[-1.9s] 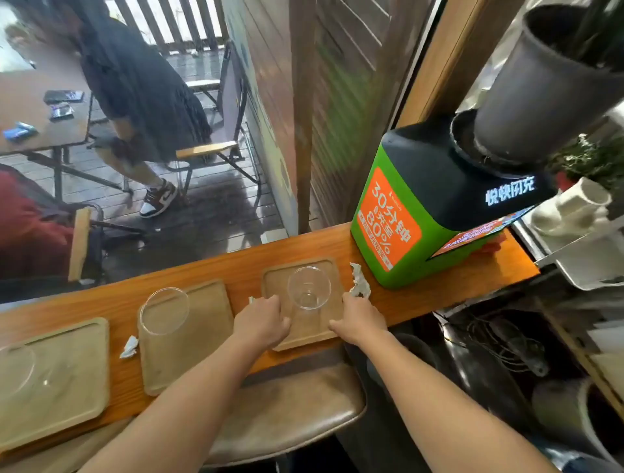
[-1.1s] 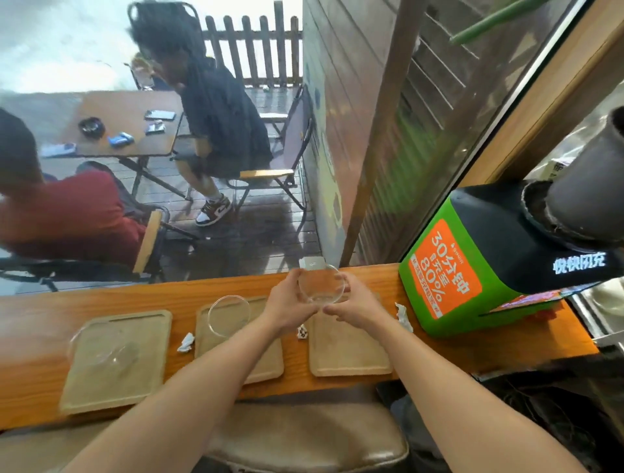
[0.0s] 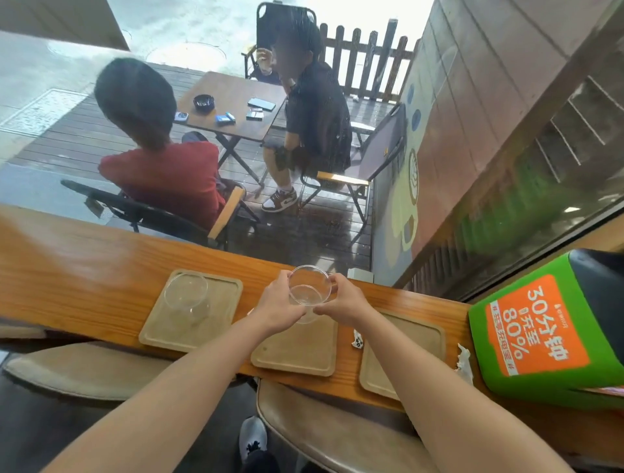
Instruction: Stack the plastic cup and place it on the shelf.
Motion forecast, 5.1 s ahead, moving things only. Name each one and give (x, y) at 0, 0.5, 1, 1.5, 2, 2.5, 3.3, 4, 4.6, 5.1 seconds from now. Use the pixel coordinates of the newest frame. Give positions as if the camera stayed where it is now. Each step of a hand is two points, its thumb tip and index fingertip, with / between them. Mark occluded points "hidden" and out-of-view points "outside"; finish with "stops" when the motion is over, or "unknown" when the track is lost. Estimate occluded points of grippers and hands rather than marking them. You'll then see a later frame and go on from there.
clear plastic cup: (309, 288) (305, 300) (305, 303) (305, 305) (305, 305) (305, 305) (305, 305) (305, 305) (302, 304) (310, 294)
clear plastic cup: (188, 295) (188, 295) (188, 295) (188, 295) (188, 295) (188, 295) (237, 254) (307, 281) (302, 301) (310, 292)
left hand: (310, 308)/(297, 277) (308, 317)/(296, 290) (299, 322)/(288, 288) (281, 320)/(277, 287) (206, 310)/(200, 307) (168, 320)/(159, 303) (239, 273)/(227, 243) (308, 302)/(298, 272) (303, 321)/(298, 295) (303, 311)/(301, 283)
right hand: (312, 311)/(321, 282) (306, 320)/(309, 297) (307, 325)/(319, 290) (323, 305)/(332, 269) (225, 294)/(229, 271) (205, 311)/(215, 272) (240, 275)/(249, 250) (303, 305)/(319, 279) (298, 321)/(308, 296) (311, 316)/(322, 288)

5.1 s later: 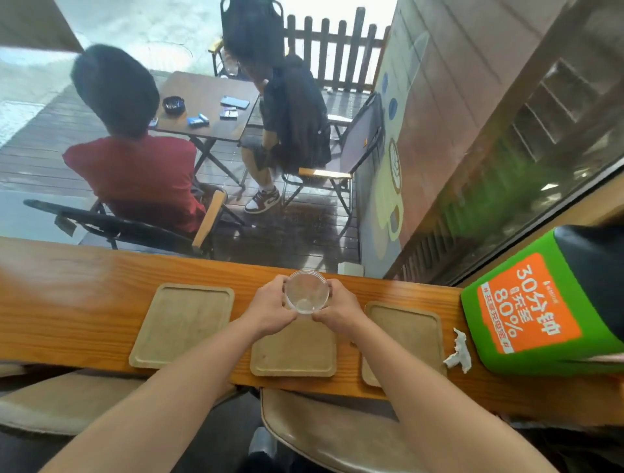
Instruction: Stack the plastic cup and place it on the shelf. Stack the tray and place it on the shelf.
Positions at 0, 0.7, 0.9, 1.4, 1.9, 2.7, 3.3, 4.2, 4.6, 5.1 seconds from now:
clear plastic cup: (306, 295) (458, 393) outside outside outside outside outside hidden hidden hidden
clear plastic cup: (306, 296) (453, 398) outside outside outside outside outside hidden hidden hidden
clear plastic cup: (306, 293) (468, 392) outside outside outside outside outside hidden hidden hidden
left hand: (301, 313)/(296, 284) (446, 411)/(457, 358) outside/(533, 442) outside outside outside outside outside outside outside
right hand: (310, 317)/(318, 287) (461, 403)/(491, 392) outside outside outside outside outside outside outside outside

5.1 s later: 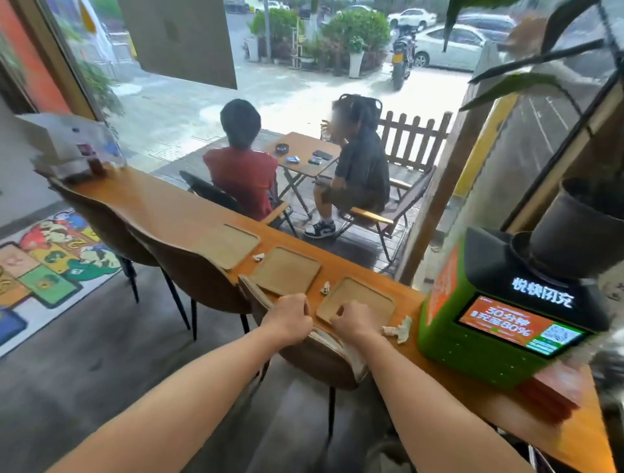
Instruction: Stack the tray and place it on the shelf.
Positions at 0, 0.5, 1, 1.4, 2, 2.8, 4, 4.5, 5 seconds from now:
square wooden tray: (286, 272) (286, 272) (286, 272) (285, 274) (263, 242) (229, 243) (227, 246) stops
left hand: (308, 317)/(309, 315) (268, 266)/(269, 267) (263, 266)/(254, 261) (271, 266)/(256, 269) (240, 237)/(240, 233) (206, 237)/(206, 234) (202, 238)/(200, 236) (269, 248)/(269, 250) (325, 290)/(323, 292)
right hand: (331, 318)/(334, 324) (305, 285)/(306, 292) (294, 280)/(309, 285) (294, 280)/(310, 290) (269, 251)/(283, 258) (234, 247)/(242, 253) (233, 256)/(239, 259) (286, 262)/(285, 268) (356, 312)/(362, 318)

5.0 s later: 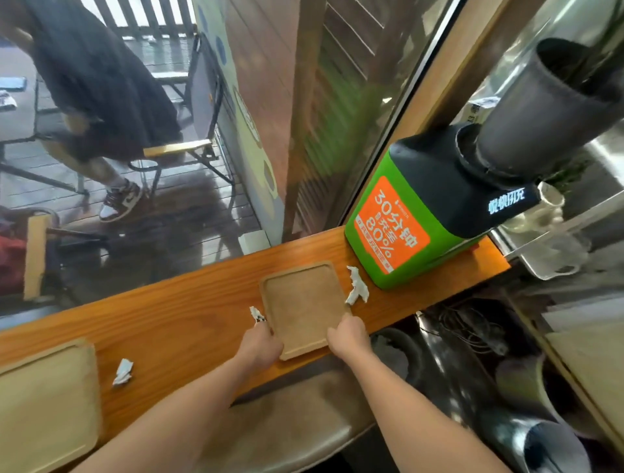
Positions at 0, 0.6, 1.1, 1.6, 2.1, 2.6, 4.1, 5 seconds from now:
square wooden tray: (44, 410) (44, 410) (44, 410) (44, 410) (44, 410) (44, 410) (40, 435) (256, 408)
square wooden tray: (46, 414) (46, 414) (46, 414) (46, 414) (46, 414) (46, 414) (39, 440) (255, 418)
square wooden tray: (306, 308) (308, 308) (301, 316) (183, 330) (34, 396) (24, 415) (36, 427) (257, 400)
left hand: (280, 337)/(277, 337) (286, 335)/(278, 333) (279, 334)/(266, 329) (147, 359)/(131, 353) outside outside outside (192, 394)/(198, 382)
right hand: (333, 326)/(337, 322) (334, 318)/(353, 313) (327, 324)/(332, 324) (211, 340)/(225, 332) (62, 406)/(76, 402) (53, 424)/(82, 416) (64, 422)/(102, 419) (323, 412)/(297, 407)

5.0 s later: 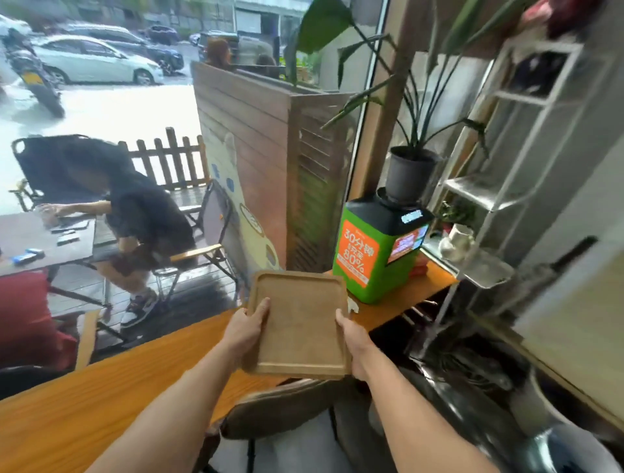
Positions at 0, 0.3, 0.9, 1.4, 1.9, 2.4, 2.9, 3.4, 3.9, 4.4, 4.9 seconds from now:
square wooden tray: (298, 330) (419, 361) (588, 425) (604, 334) (568, 270) (543, 203) (512, 193) (497, 195) (492, 194) stops
square wooden tray: (298, 334) (419, 366) (586, 429) (602, 337) (567, 272) (544, 205) (513, 195) (498, 196) (493, 196) stops
square wooden tray: (298, 323) (415, 352) (583, 418) (602, 332) (565, 268) (538, 202) (507, 192) (493, 194) (489, 193) (489, 192) (491, 186)
left hand: (269, 295)/(264, 315) (400, 317)/(383, 333) (584, 366)/(535, 371) (600, 286)/(559, 298) (563, 235)/(536, 249) (537, 178)/(520, 194) (504, 174)/(493, 191) (496, 179)/(489, 192) (490, 187)/(487, 191) (494, 187)/(485, 193) (539, 234)/(533, 239)
right hand: (336, 311)/(322, 322) (471, 346)/(454, 365) outside outside (618, 258)/(604, 276) (578, 183)/(569, 199) (535, 171)/(528, 184) (514, 177)/(511, 187) (511, 180)/(505, 182) (513, 183)/(510, 185) (533, 226)/(536, 230)

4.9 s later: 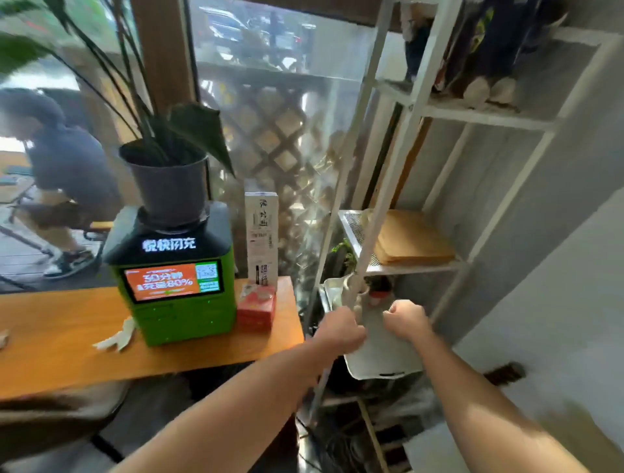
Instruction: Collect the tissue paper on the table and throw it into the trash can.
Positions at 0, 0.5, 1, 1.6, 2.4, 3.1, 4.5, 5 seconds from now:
large crumpled white tissue: (117, 337) (117, 337) (117, 337) (117, 337) (126, 327) (94, 326) hidden (109, 422)
left hand: (357, 331)/(353, 336) outside/(2, 468) outside (25, 344)/(32, 346) (82, 335)/(78, 340) outside outside (68, 408)/(69, 403)
right hand: (384, 314)/(388, 322) (92, 459)/(100, 470) outside/(12, 417) (90, 340)/(103, 343) (103, 335)/(116, 338) (84, 330)/(85, 325) outside (82, 428)/(87, 425)

